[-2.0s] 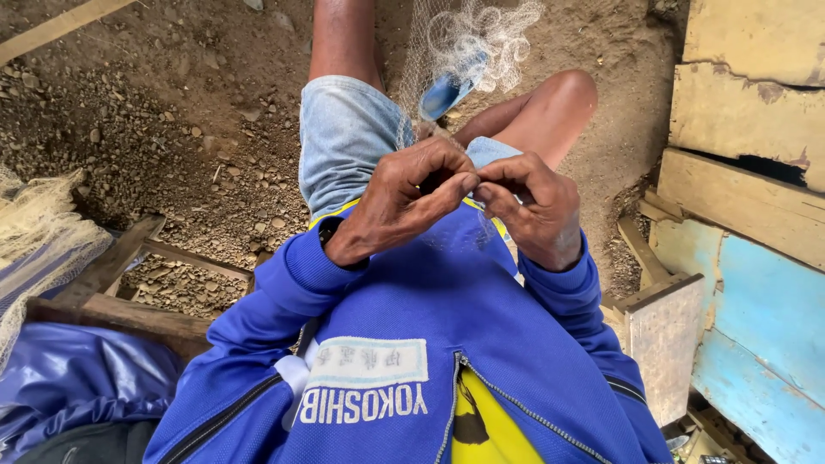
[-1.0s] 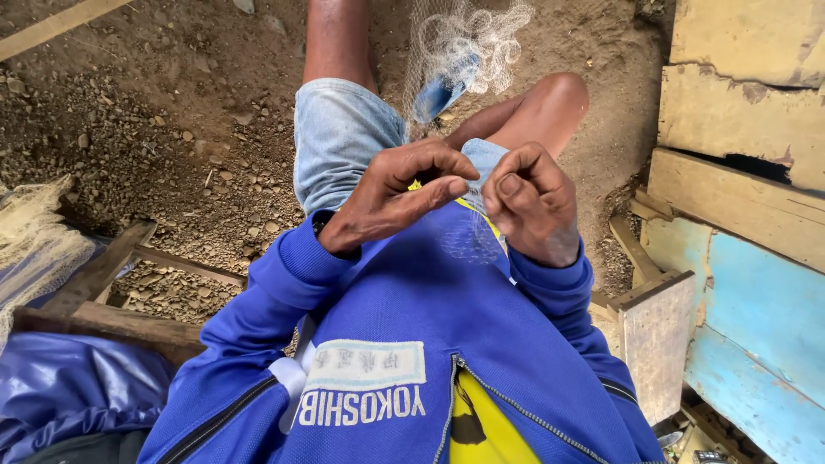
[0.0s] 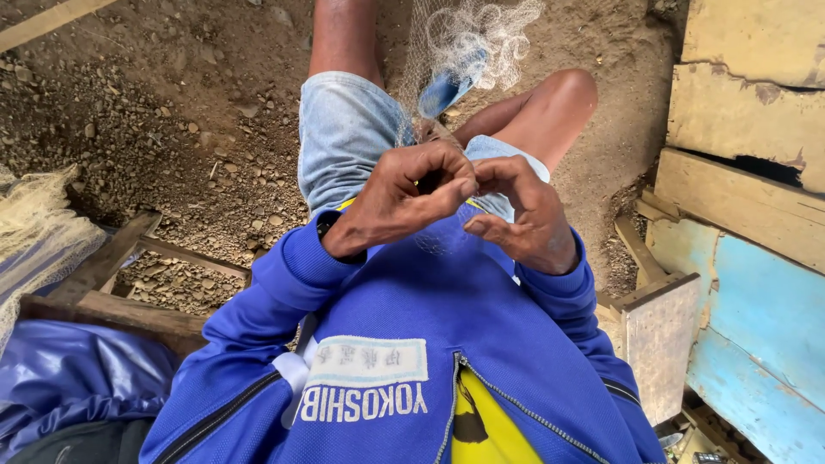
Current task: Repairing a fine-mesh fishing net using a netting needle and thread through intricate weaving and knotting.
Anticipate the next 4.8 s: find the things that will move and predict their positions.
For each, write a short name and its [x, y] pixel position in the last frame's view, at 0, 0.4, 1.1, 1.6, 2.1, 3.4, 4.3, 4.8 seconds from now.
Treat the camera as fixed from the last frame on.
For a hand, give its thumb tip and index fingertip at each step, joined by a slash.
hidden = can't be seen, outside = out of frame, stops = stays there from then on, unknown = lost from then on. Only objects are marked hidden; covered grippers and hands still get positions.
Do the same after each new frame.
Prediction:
left hand: [475, 186]/[465, 192] [475, 190]/[469, 195] [478, 197]/[483, 193] [472, 201]/[484, 194] [463, 167]/[469, 180] [474, 168]/[476, 174] [487, 194]/[488, 194] [489, 194]/[497, 190]
right hand: [460, 221]/[471, 176] [483, 190]/[484, 181] [491, 178]/[484, 180] [489, 182]/[482, 180] [515, 177]/[504, 181] [462, 225]/[474, 179] [498, 181]/[500, 176] [504, 173]/[499, 173]

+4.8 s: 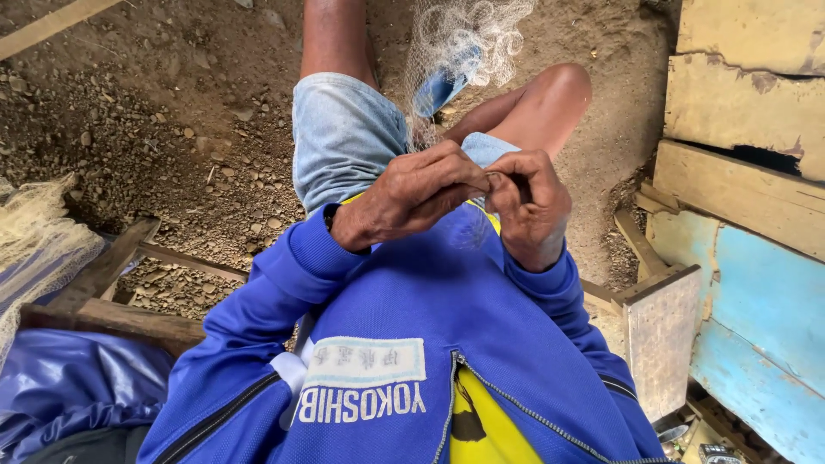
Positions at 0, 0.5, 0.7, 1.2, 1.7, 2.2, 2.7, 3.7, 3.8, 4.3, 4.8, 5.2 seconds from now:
left hand: [481, 190]/[488, 186] [461, 162]/[467, 173] [466, 171]/[468, 181] [471, 190]/[466, 189] [462, 162]/[458, 164] [452, 157]/[452, 182] [453, 181]/[447, 191] [471, 191]/[469, 198] [472, 197]/[470, 201] [471, 200]/[480, 198] [464, 185]/[476, 180] [463, 172]/[468, 183]
right hand: [496, 169]/[492, 170] [514, 170]/[504, 169] [509, 172]/[501, 172] [495, 171]/[490, 170] [489, 171]/[486, 172] [493, 171]/[487, 171] [490, 178]/[487, 175] [482, 189]/[483, 179] [487, 187]/[486, 180] [492, 184]/[486, 182] [510, 175]/[504, 174] [504, 179]/[500, 178]

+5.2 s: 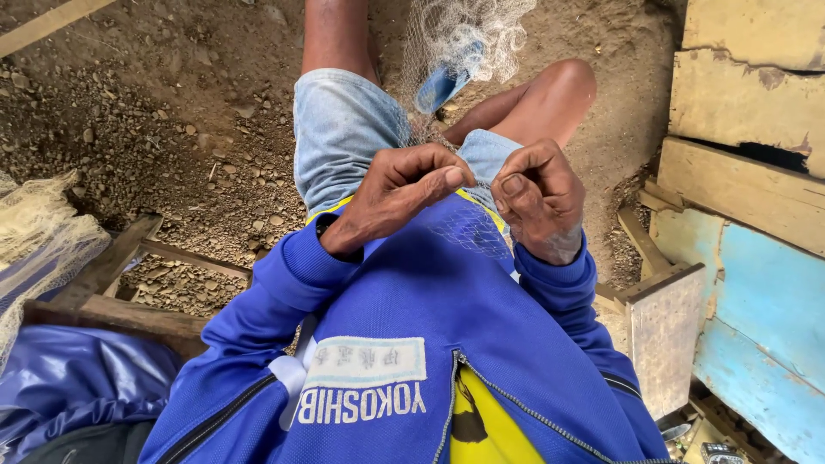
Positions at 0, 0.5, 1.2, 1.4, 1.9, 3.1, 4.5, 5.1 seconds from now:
white fine-mesh fishing net: [463, 46] [461, 47] [460, 46] [461, 44] [462, 45] [450, 49] [453, 53] [447, 57]
left hand: [465, 168]/[470, 179] [462, 177]/[457, 186] [465, 189]/[458, 198] [462, 187]/[457, 197] [466, 177]/[465, 186] [463, 199]/[475, 197] [438, 163]/[442, 165] [464, 166]/[457, 197]
right hand: [507, 175]/[503, 174] [498, 182]/[495, 179] [517, 144]/[512, 151] [570, 99]/[556, 119] [475, 186]/[476, 173] [482, 186]/[475, 188] [491, 195]/[485, 193] [503, 180]/[497, 179]

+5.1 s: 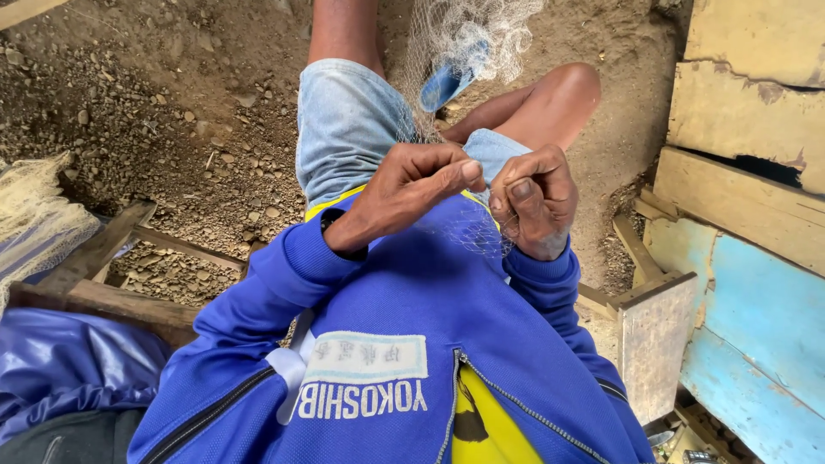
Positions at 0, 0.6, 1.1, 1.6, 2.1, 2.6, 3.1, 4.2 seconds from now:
left hand: [478, 160]/[469, 192] [481, 168]/[469, 188] [489, 162]/[480, 175] [493, 172]/[485, 183] [488, 188]/[486, 190] [482, 195]/[489, 196] [469, 201]/[477, 206] [478, 194]/[482, 190]
right hand: [516, 177]/[509, 175] [512, 182]/[505, 180] [461, 203]/[473, 184] [493, 182]/[497, 171] [500, 182]/[497, 175] [507, 180]/[500, 180] [501, 188]/[493, 190] [497, 199]/[495, 172]

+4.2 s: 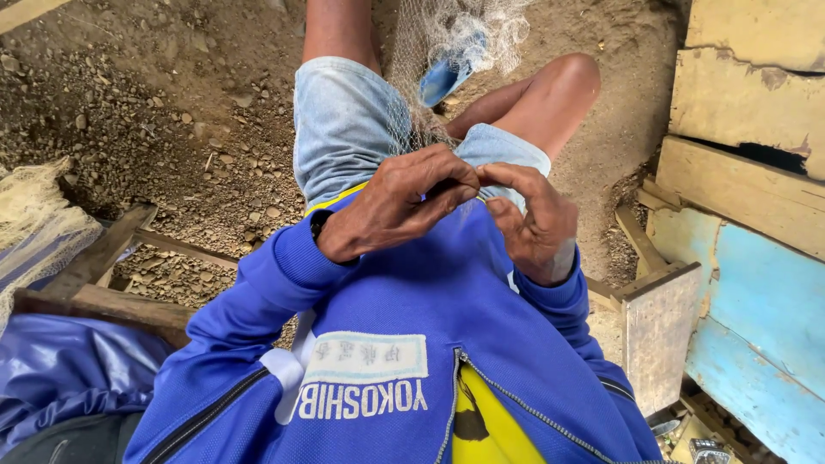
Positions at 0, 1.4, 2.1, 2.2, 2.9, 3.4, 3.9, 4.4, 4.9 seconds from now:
white fine-mesh fishing net: [458, 41] [471, 43] [469, 41] [470, 41] [469, 43] [470, 42] [465, 38] [490, 38] [529, 40]
left hand: [474, 191]/[478, 187] [478, 192]/[484, 192] [478, 185]/[480, 188] [477, 185]/[477, 191] [480, 193]/[476, 198] [479, 199]/[475, 205] [489, 178]/[489, 181] [538, 190]/[544, 190] [565, 198]/[566, 207]
right hand: [493, 195]/[492, 168] [498, 190]/[494, 187] [507, 185]/[496, 171] [521, 179]/[501, 172] [502, 180]/[500, 183] [521, 178]/[546, 133] [479, 207]/[488, 202] [534, 196]/[535, 193] [596, 197]/[585, 196]

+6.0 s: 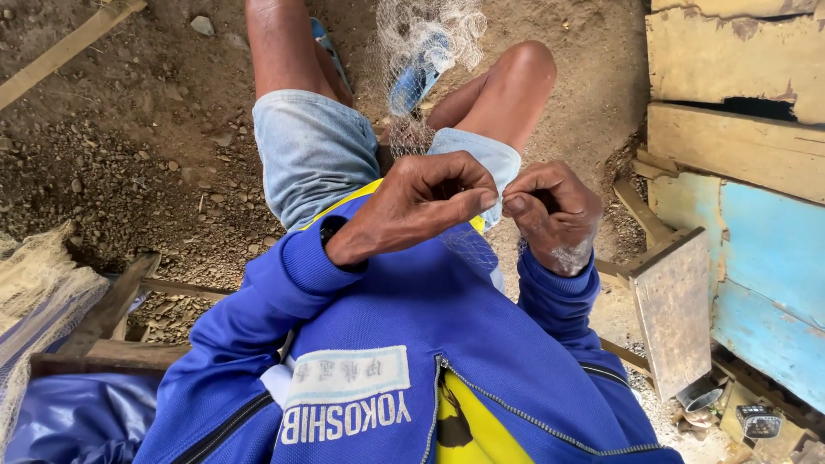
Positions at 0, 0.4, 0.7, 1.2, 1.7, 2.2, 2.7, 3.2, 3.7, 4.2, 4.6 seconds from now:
white fine-mesh fishing net: [425, 46] [424, 46] [425, 47] [425, 50] [424, 53] [408, 56] [405, 59] stops
left hand: [493, 197]/[487, 205] [486, 182]/[479, 196] [483, 183]/[480, 192] [483, 205]/[475, 208] [482, 207]/[486, 203] [458, 207]/[461, 203] [453, 213]/[458, 200] [451, 207]/[452, 206] [454, 216]/[449, 219] [460, 220]/[465, 215] [454, 219]/[461, 215]
right hand: [506, 190]/[509, 189] [471, 216]/[482, 200] [487, 203]/[494, 187] [497, 192]/[497, 184] [496, 190]/[492, 186] [479, 193]/[472, 193] [473, 199]/[472, 197] [462, 203]/[462, 204] [470, 198]/[473, 198] [480, 200]/[473, 199] [474, 203]/[467, 202]

